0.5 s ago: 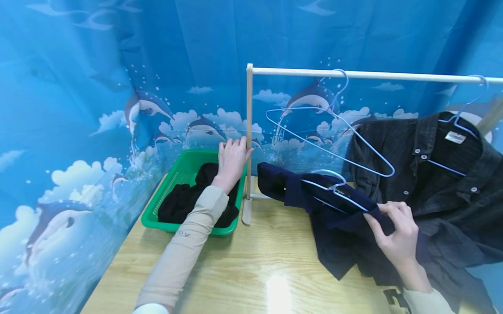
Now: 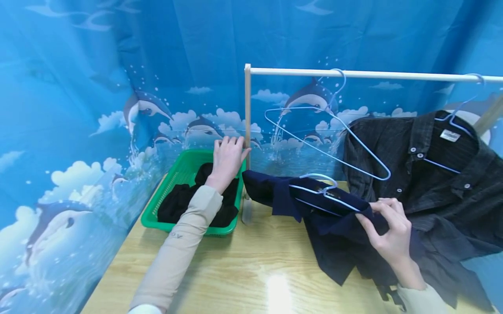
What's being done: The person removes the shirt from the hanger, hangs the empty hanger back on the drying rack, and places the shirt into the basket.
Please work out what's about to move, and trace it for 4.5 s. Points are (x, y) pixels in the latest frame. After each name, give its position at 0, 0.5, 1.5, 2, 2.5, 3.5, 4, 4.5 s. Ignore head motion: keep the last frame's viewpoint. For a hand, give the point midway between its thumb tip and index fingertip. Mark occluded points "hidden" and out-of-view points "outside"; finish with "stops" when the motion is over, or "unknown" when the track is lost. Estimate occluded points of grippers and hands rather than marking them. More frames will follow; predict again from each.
navy blue shirt: (330, 222) (326, 223) (287, 229) (290, 233) (287, 237) (290, 235) stops
light blue wire hanger: (321, 199) (319, 192) (284, 177) (290, 181) (281, 185) (281, 184) (281, 181) (279, 179)
left hand: (248, 148) (255, 168) (213, 169) (212, 177) (232, 180) (244, 182) (245, 180) (240, 179)
right hand: (365, 212) (360, 204) (330, 184) (337, 188) (328, 190) (356, 187) (355, 183) (360, 183)

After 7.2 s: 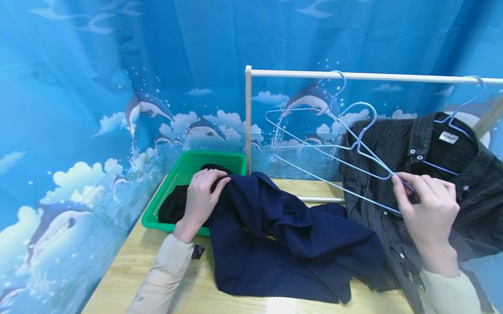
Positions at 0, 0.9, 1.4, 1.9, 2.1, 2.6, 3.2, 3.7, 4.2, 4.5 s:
navy blue shirt: (287, 238) (288, 241) (286, 242) (283, 243) (285, 244) (284, 245) (297, 248) (305, 249) (296, 247) (290, 246)
light blue wire hanger: (350, 166) (302, 117) (286, 131) stops
left hand: (228, 177) (241, 183) (243, 187) (247, 188) (254, 189) (266, 197) (280, 211) (300, 247) (283, 244) (277, 237)
right hand: (400, 175) (336, 123) (314, 133) (299, 155) (276, 181) (271, 200) (333, 217) (331, 238) (310, 250) (298, 249)

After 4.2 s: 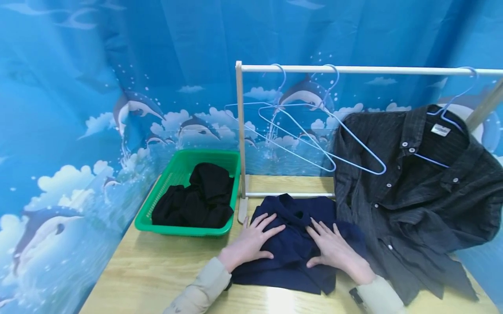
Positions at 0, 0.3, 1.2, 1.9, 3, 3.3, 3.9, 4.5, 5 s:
navy blue shirt: (292, 244) (286, 243) (293, 241) (296, 239) (280, 243) (280, 239) (281, 235) (284, 217) (269, 195)
left hand: (279, 242) (273, 235) (273, 240) (273, 240) (272, 236) (272, 234) (270, 229) (273, 209) (257, 184)
right hand: (307, 247) (294, 246) unknown

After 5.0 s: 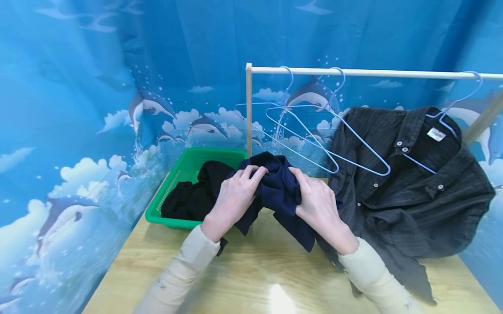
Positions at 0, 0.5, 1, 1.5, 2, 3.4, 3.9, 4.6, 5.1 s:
navy blue shirt: (275, 192) (260, 180) (218, 170) (211, 195) (218, 193) (222, 193) (220, 189) (216, 189) (215, 190)
left hand: (263, 181) (249, 165) (207, 148) (195, 183) (207, 174) (217, 161) (198, 172) (200, 175) (214, 165)
right hand: (288, 183) (273, 168) (235, 156) (214, 188) (254, 185) (302, 220) (265, 196) (244, 187) (243, 192)

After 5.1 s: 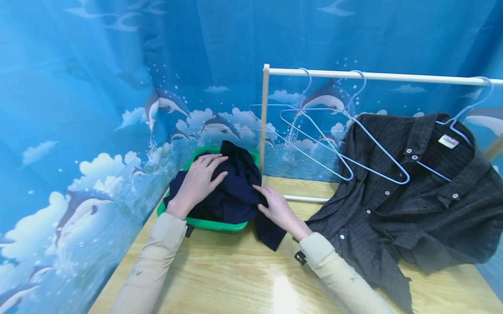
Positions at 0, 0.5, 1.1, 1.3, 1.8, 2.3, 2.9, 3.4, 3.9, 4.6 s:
navy blue shirt: (226, 190) (217, 184) (219, 187) (217, 186) (224, 187) (218, 185) (216, 183) stops
left hand: (226, 166) (220, 170) (214, 196) (214, 191) (227, 176) (235, 191) (209, 185) (208, 193) (215, 173) (254, 154)
right hand: (254, 194) (231, 173) (227, 202) (229, 198) (256, 194) (267, 189) (220, 202) (224, 206) (248, 194) (320, 195)

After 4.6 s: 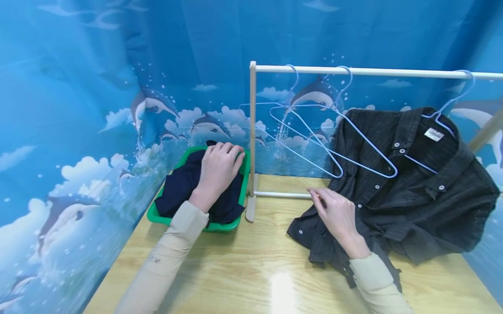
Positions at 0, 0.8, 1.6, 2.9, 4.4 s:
dark gray striped button shirt: (397, 189) (397, 189) (387, 196) (367, 215) (349, 224)
blue wire hanger: (428, 141) (428, 141) (424, 142) (405, 187) (364, 207)
left hand: (243, 153) (252, 142) stops
right hand: (310, 192) (451, 152) (456, 143) (435, 196) (395, 220)

